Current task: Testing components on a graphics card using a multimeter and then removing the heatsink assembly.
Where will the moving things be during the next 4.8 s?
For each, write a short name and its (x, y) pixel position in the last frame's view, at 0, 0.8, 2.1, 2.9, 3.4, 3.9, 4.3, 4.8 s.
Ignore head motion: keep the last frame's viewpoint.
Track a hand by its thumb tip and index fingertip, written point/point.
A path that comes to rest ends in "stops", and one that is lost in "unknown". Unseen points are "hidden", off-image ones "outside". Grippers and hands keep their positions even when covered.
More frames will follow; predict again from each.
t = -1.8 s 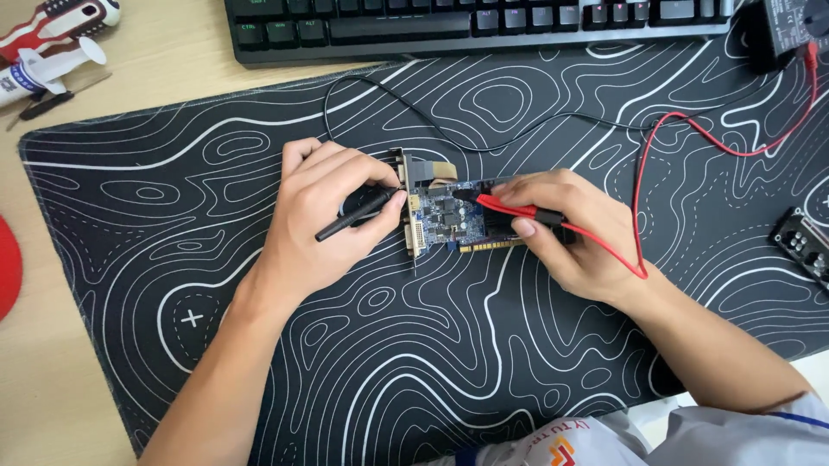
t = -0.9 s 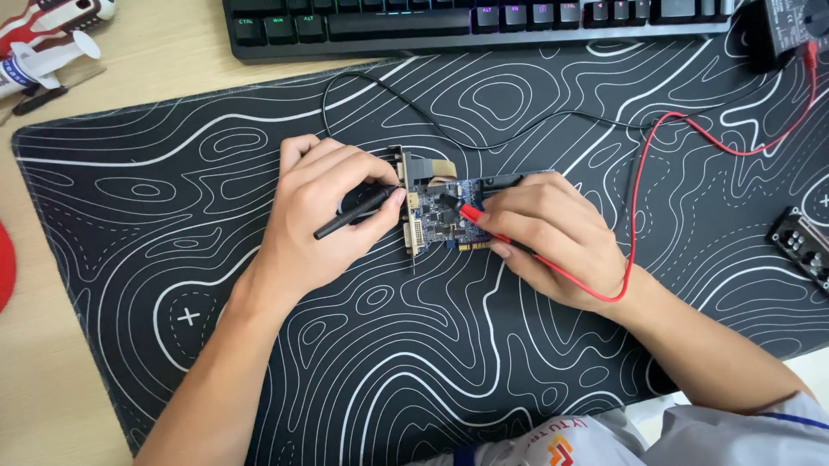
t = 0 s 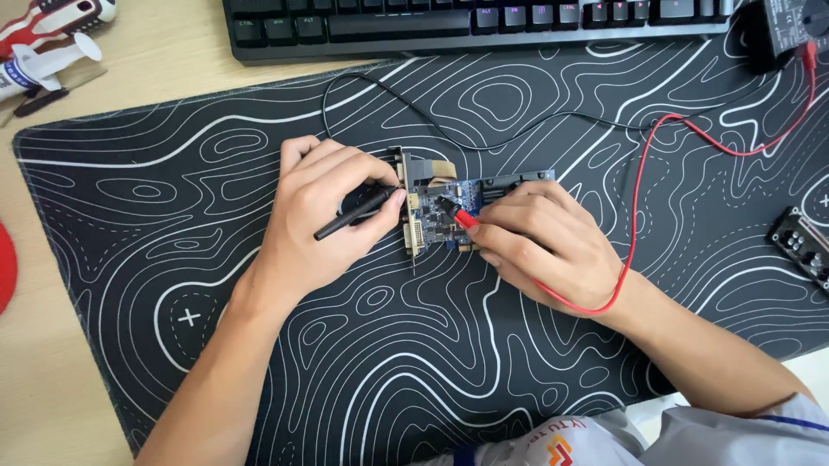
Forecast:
red multimeter probe: (471, 225) (508, 209) (459, 221) stops
right hand: (488, 246)/(475, 236) (523, 223)/(509, 201) (478, 245)/(462, 223) stops

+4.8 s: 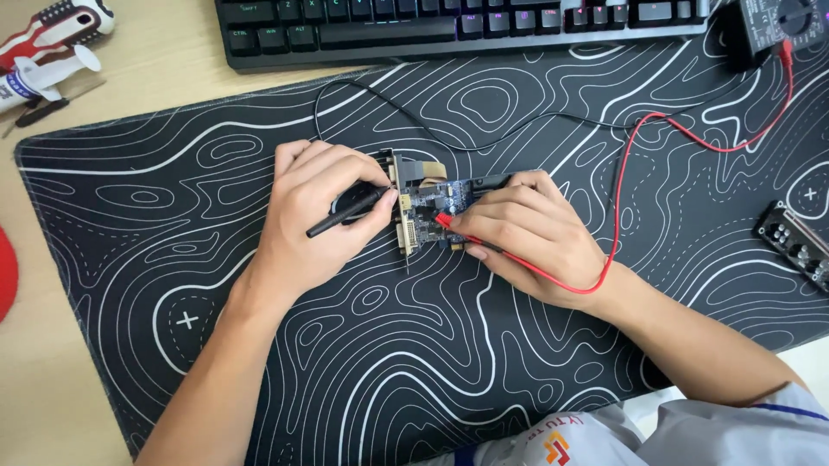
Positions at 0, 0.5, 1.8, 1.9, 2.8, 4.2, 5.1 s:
red multimeter probe: (451, 224) (451, 226) (517, 189) (511, 193) stops
black multimeter probe: (347, 212) (348, 212) (357, 217) (360, 218) (363, 220) (380, 206) (379, 195)
left hand: (394, 194)/(385, 195) (393, 193)/(384, 194) (398, 201)/(386, 193) (403, 205)/(389, 193) (399, 200)/(390, 189) (406, 199)/(391, 188) (405, 192)/(394, 179)
right hand: (471, 247)/(455, 226) (471, 249)/(456, 229) (523, 198)/(523, 179) (517, 199)/(517, 184) (509, 204)/(511, 193) (509, 197)/(508, 187) (508, 201)/(505, 187)

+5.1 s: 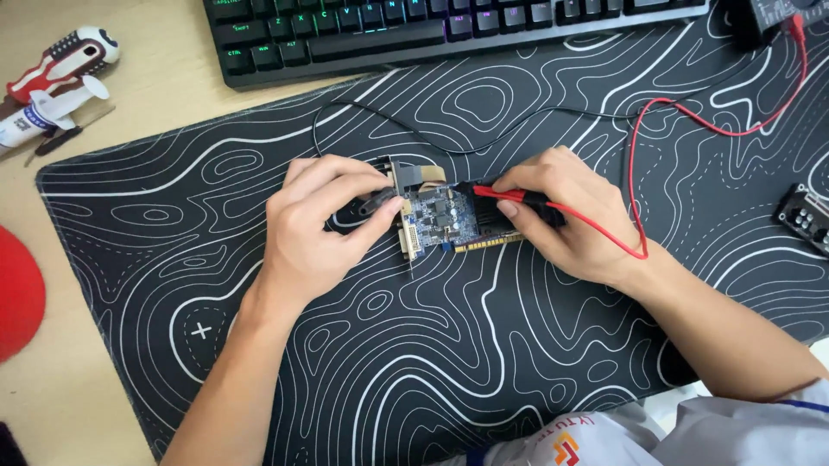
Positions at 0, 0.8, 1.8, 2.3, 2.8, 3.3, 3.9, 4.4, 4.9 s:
red multimeter probe: (503, 194) (508, 195) (502, 201) (501, 203) (500, 205) (500, 203) (492, 217) (494, 218) (613, 131)
right hand: (506, 201)/(502, 187) (511, 201)/(510, 187) (507, 206)/(505, 194) (506, 206)/(503, 196) (506, 209)/(504, 198) (506, 207)/(504, 199) (497, 220)/(492, 212) (494, 220)/(489, 210) (628, 109)/(622, 122)

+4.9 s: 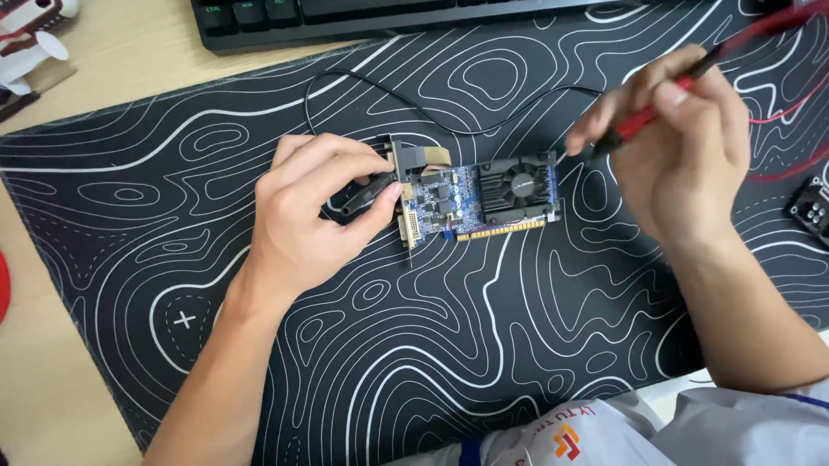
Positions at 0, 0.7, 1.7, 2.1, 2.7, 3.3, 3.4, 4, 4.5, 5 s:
blue graphics card: (477, 198) (473, 199) (496, 345) (443, 247) (430, 233) (449, 253) (448, 255) (443, 264) (433, 267) (433, 258)
red multimeter probe: (641, 118) (556, 171) (550, 276) (588, 143) (533, 197) stops
black multimeter probe: (368, 194) (311, 129) (338, 154) stops
left hand: (399, 185)/(389, 171) (331, 162)/(317, 167) (507, 362)/(528, 275) (424, 204)/(500, 213) (448, 219)/(475, 188) (468, 241)/(497, 223) (469, 242)/(497, 222) (464, 239)/(489, 230) (461, 232)/(446, 259) (454, 226)/(419, 256)
right hand: (654, 93)/(645, 107) (534, 225)/(528, 154) (538, 302)/(527, 296) (561, 143)/(563, 107) (566, 223)/(624, 235) (516, 197)/(517, 198) (514, 193)/(521, 195) (499, 185)/(520, 193) (434, 182)/(446, 188) (438, 168)/(446, 183)

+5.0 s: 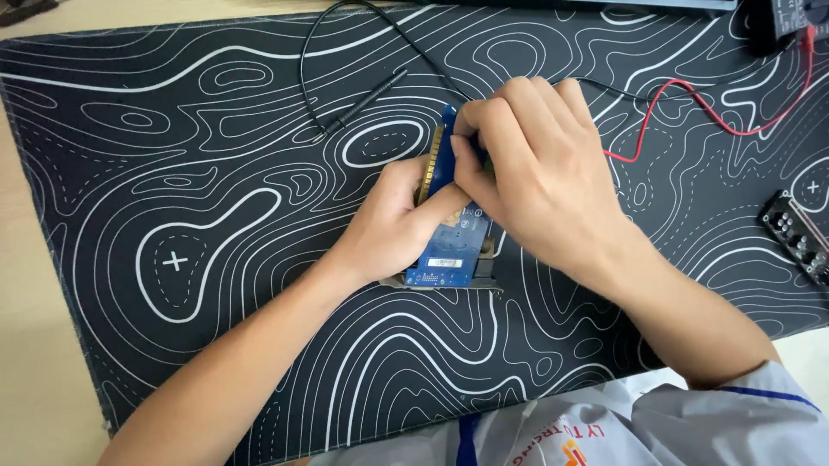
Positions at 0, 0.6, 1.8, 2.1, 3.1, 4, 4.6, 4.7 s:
blue graphics card: (457, 202) (458, 196) (442, 164) (427, 151) (427, 153) (426, 133) (467, 143) (470, 162)
left hand: (475, 181)/(437, 207) (465, 168)/(465, 188) (401, 115)/(462, 108) (371, 97)/(466, 117) (376, 105)/(444, 102) (383, 110)/(456, 93) (449, 157)/(452, 121) (456, 168)/(464, 129)
right hand: (468, 118)/(476, 132) (465, 123)/(471, 127) (435, 162)/(441, 168) (534, 103)/(539, 107) (466, 153)/(472, 154) (463, 161)/(480, 139) (518, 141)/(512, 105) (517, 145)/(506, 123)

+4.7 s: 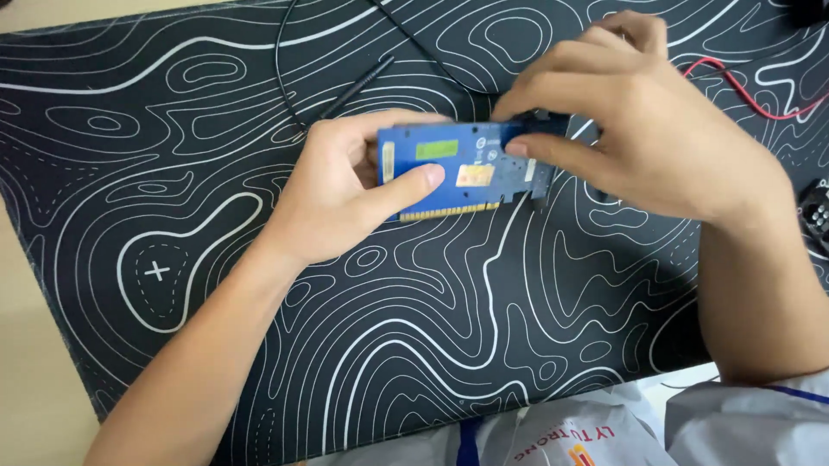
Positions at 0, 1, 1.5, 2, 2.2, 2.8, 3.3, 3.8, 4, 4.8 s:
blue graphics card: (460, 168) (443, 153) stops
left hand: (442, 178)/(452, 131) (444, 158)/(436, 129) (445, 158)/(439, 134) (442, 154)/(436, 127) stops
right hand: (513, 147)/(500, 123) (468, 86)/(478, 116) (442, 90)/(478, 111) (451, 92)/(480, 123) (476, 88)/(485, 126) (449, 97)/(481, 108) (459, 107)/(479, 114) (451, 90)/(491, 122) (452, 94)/(492, 126) (451, 88)/(483, 118)

